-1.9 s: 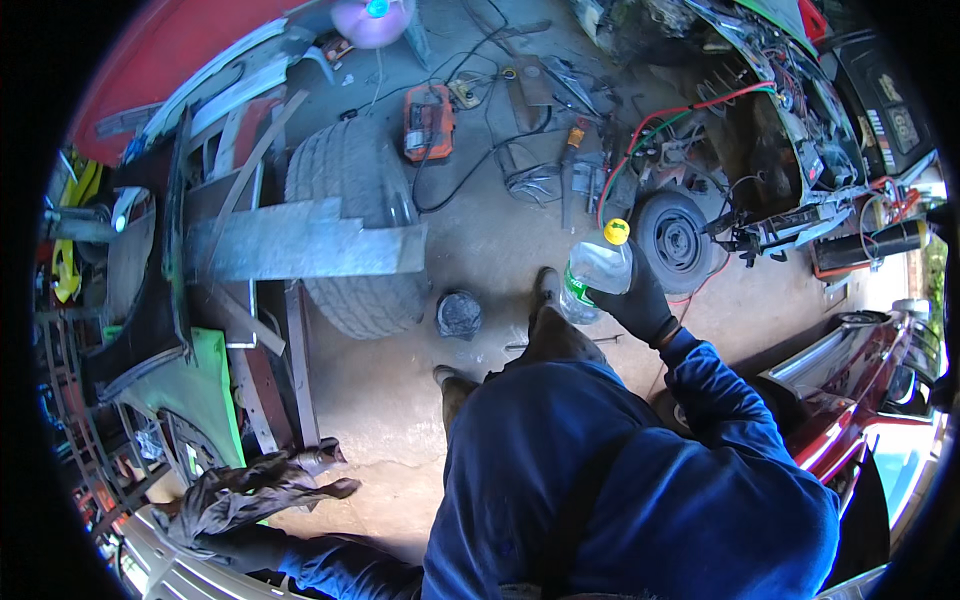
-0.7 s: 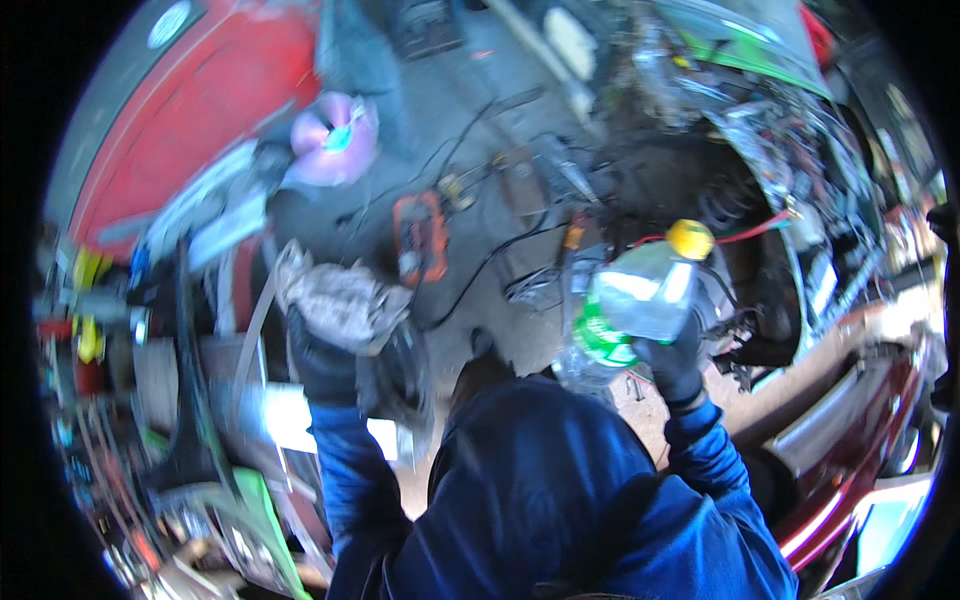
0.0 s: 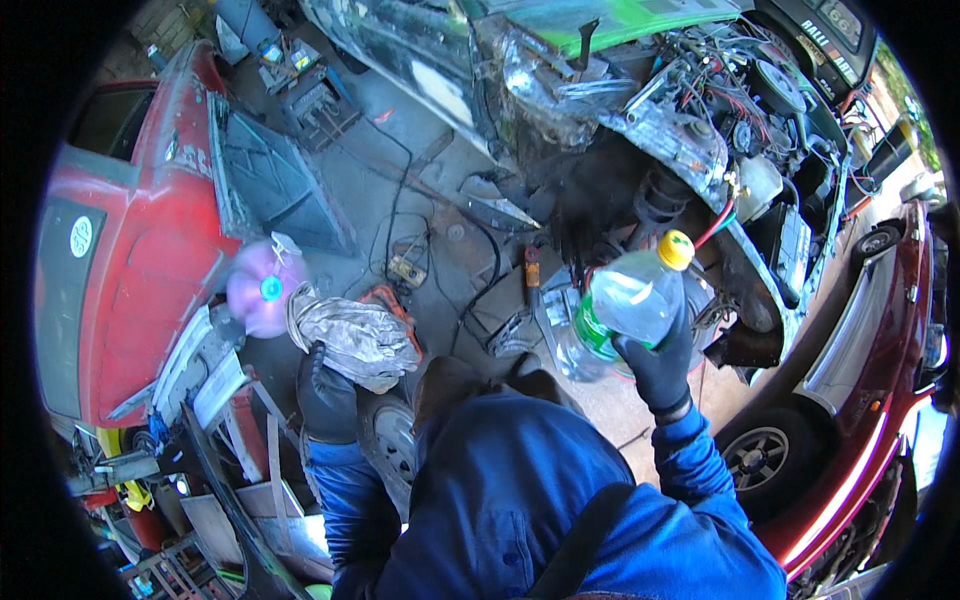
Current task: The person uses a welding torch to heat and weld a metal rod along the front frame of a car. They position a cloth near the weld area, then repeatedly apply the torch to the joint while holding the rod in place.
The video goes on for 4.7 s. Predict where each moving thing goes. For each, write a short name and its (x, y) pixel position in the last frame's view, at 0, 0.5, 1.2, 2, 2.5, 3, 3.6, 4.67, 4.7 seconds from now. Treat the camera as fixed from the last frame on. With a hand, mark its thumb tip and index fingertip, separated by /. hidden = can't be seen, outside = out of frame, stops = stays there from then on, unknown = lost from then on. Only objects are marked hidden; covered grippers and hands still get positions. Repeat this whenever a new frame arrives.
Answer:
clear plastic bottle with green label and yellow cap: (621, 310) (646, 264) (534, 181) (523, 141) (505, 156) (495, 153) (618, 20) (644, 17) (643, 15)
dirty gray cloth rag: (355, 336) (400, 115) (486, 47) (482, 34) (468, 41) (471, 41) (474, 52) (478, 39) (477, 40)
left hand: (332, 356)/(325, 333) (357, 78)/(350, 68) (489, 38)/(487, 15) (497, 16)/outside (498, 4)/(511, 1) (489, 22)/(507, 2) (504, 27)/(507, 3) (500, 31)/outside (499, 31)/outside
right hand: (615, 343)/(659, 271) (639, 310)/(693, 281) (527, 235)/(601, 236) (500, 188)/(576, 177) (479, 191)/(553, 178) (465, 180)/(532, 155) (644, 97)/(701, 98) (657, 58)/(722, 53) (658, 54)/(716, 49)

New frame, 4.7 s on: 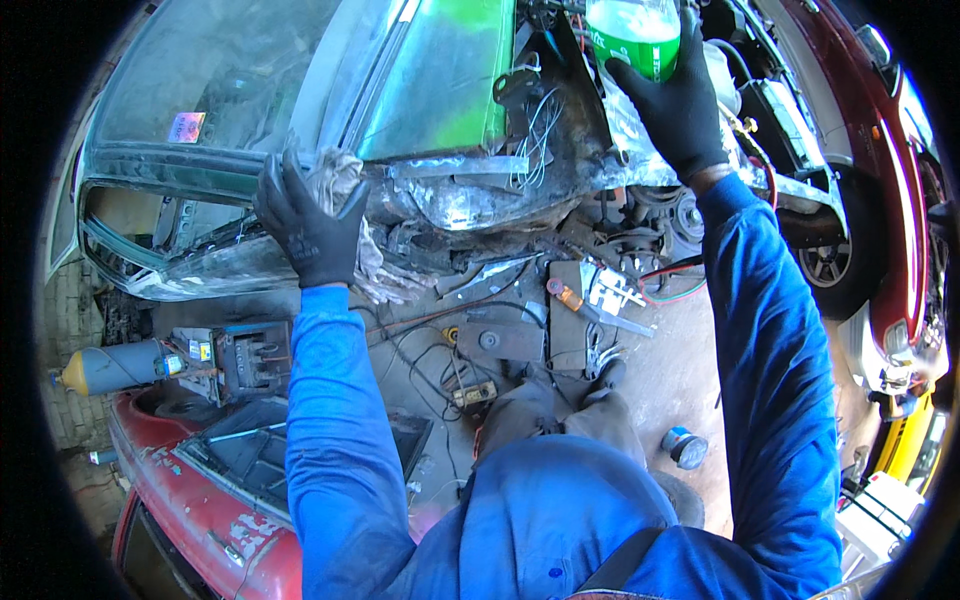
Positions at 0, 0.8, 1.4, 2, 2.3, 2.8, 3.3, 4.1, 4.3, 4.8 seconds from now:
clear plastic bottle with green label and yellow cap: (634, 39) outside (539, 45) stops
dirty gray cloth rag: (360, 225) (347, 208) (357, 231) (358, 240) (368, 263) (378, 295) (383, 265) (362, 231) (359, 226) (360, 197)
flat steel chisel-like tool: hidden hidden hidden hidden hidden (633, 166) (611, 232) (406, 233) (400, 222) (398, 224)
left hand: (364, 182)/(292, 145) (362, 182)/(291, 150) (352, 181)/(281, 151) (345, 190)/(268, 181) (320, 225)/(290, 230) (319, 250)/(317, 240) (340, 235)/(333, 216) (347, 198)/(326, 185) (343, 198)/(318, 187) (368, 229)/(370, 202)
right hand: (619, 58)/(687, 6) (548, 3)/outside (624, 74)/(615, 68) (690, 154)/(693, 136) (623, 174)/(629, 143) (647, 198)/(644, 201) (620, 287)/(603, 299) (445, 274)/(442, 262) (439, 266)/(436, 260) (430, 257)/(436, 268)

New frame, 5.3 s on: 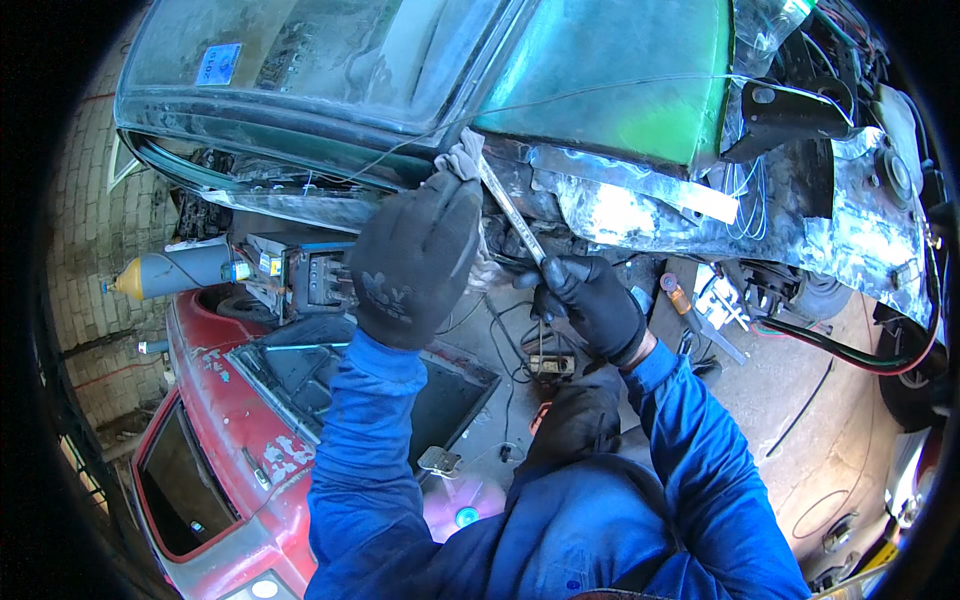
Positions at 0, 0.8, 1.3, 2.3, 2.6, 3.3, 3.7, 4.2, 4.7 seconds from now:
dirty gray cloth rag: (465, 172) (469, 162) (471, 156) (468, 164) (461, 157) (452, 166) (448, 164) (448, 173) (451, 173)
flat steel chisel-like tool: (513, 214) (499, 224) (496, 225) (518, 205) (526, 206) (550, 205) (519, 205) (515, 215) (500, 213)
left hand: (459, 224)/(470, 187) (461, 223)/(470, 188) (466, 215)/(470, 178) (472, 154)/(457, 123) (470, 153)/(448, 127) (464, 157)/(425, 135) (454, 158)/(422, 136) (456, 167)/(421, 144) (454, 178)/(422, 153)
right hand: (544, 264)/(529, 291) (505, 276)/(509, 296) (492, 277)/(489, 281) (524, 275)/(524, 241) (536, 274)/(537, 236) (571, 273)/(561, 242) (537, 276)/(530, 258) (530, 281)/(528, 241) (499, 272)/(496, 233)

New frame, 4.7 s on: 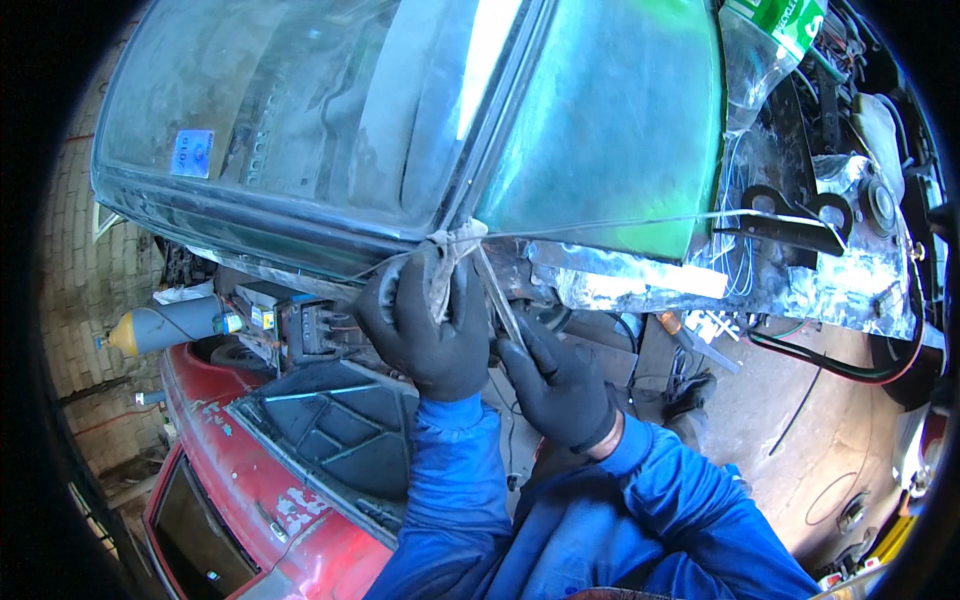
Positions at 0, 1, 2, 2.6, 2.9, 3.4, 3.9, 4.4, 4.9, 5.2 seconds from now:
dirty gray cloth rag: (449, 264) (452, 269) (452, 297) (438, 272) (437, 275) (435, 281) (407, 311) (432, 289) (428, 283) (422, 299)
flat steel chisel-like tool: (499, 297) (518, 285) (491, 307) (480, 282) (488, 301) (480, 294) (482, 296) (508, 319) (450, 300) (442, 288)
left hand: (451, 265)/(419, 249) (453, 255)/(406, 226) (416, 269)/(382, 260) (446, 274)/(399, 238) (443, 276)/(399, 234) (454, 327)/(388, 314) (355, 310)/(333, 272) (387, 299)/(355, 282) (396, 291)/(362, 262) (405, 300)/(364, 255)
right hand: (504, 355)/(497, 316) (543, 337)/(538, 310) (511, 343)/(507, 336) (509, 318)/(511, 317) (525, 346)/(520, 334) (510, 335)/(505, 323) (513, 330)/(504, 323) (510, 370)/(528, 376) (468, 345)/(464, 327) (453, 330)/(452, 317)

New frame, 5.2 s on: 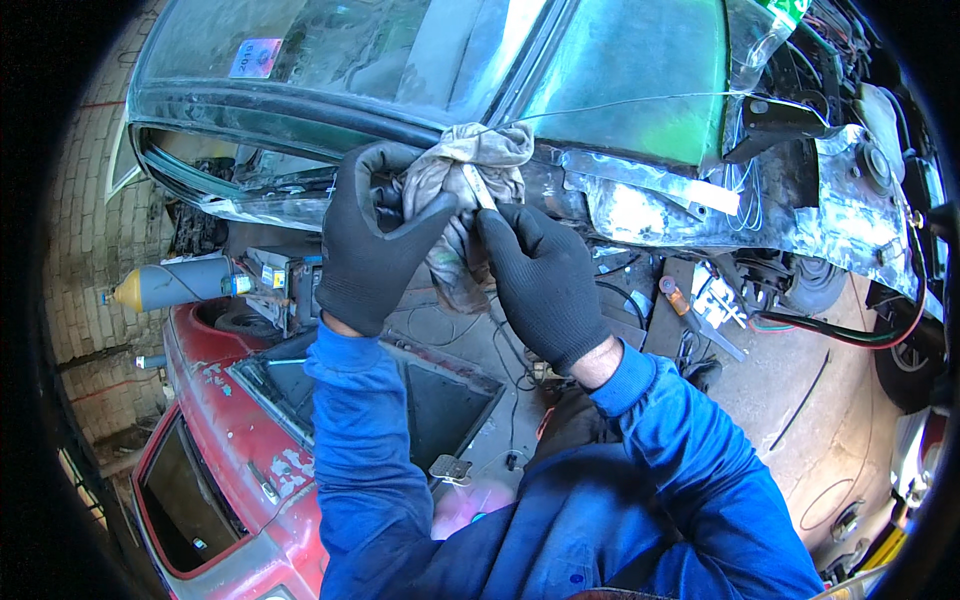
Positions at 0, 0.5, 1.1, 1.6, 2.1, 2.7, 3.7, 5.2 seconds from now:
dirty gray cloth rag: (461, 198) (451, 159) (465, 180) (470, 173) (459, 191) (439, 158) (420, 148) (424, 145)
flat steel chisel-like tool: (480, 190) (442, 172) (523, 241) (530, 234) (545, 228) (526, 185) (522, 178) (517, 183)
left hand: (444, 198)/(409, 155) (412, 168)/(401, 137) (421, 179)/(423, 139) (453, 203)/(435, 151) (425, 219)/(403, 184) (492, 178)/(480, 125) (484, 162)/(464, 116) (487, 151)/(465, 102)
right hand: (488, 227)/(485, 224) (444, 197)/(453, 208) (532, 272)/(536, 261) (540, 271)/(541, 264) (560, 274)/(560, 256) (534, 226)/(535, 211) (529, 219)/(519, 212) (525, 224)/(513, 213)

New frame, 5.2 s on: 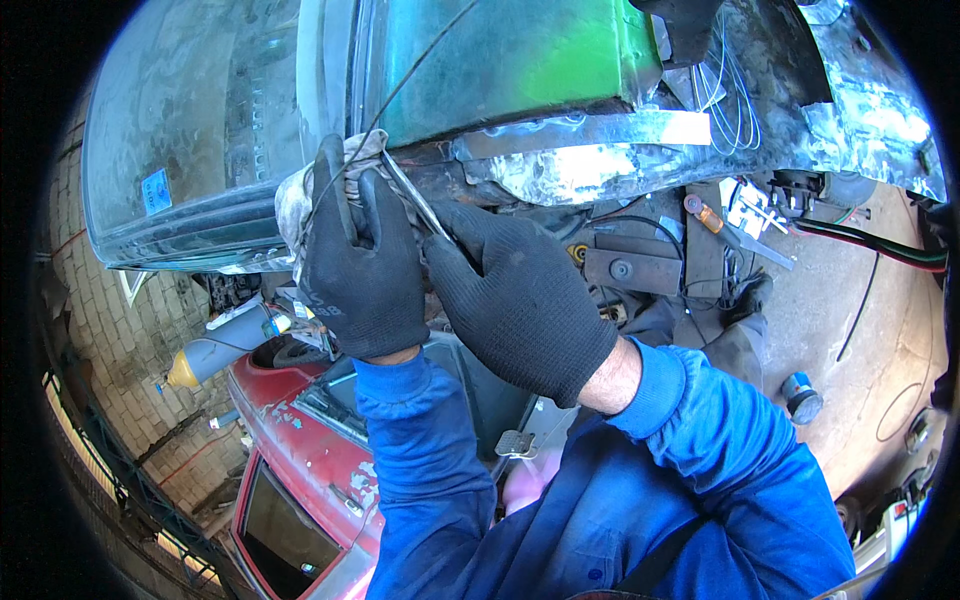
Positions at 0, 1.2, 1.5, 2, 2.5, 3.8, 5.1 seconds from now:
dirty gray cloth rag: (318, 198) (310, 206) (310, 203) (305, 200) (294, 202) (325, 237) (363, 390)
flat steel chisel-like tool: (417, 199) (414, 186) (416, 171) (410, 188) (411, 178) (410, 193) (767, 393)
left hand: (373, 179)/(327, 142) (387, 186)/(353, 150) (383, 184)/(346, 149) (379, 187)/(342, 151) (385, 187)/(344, 148) (426, 246)/(388, 198) (779, 406)/(786, 356)
right hand: (436, 246)/(430, 229) (431, 225)/(436, 221) (435, 215)/(445, 216) (423, 227)/(428, 222) (425, 220)/(431, 207) (432, 234)/(439, 220) (782, 438)/(792, 378)

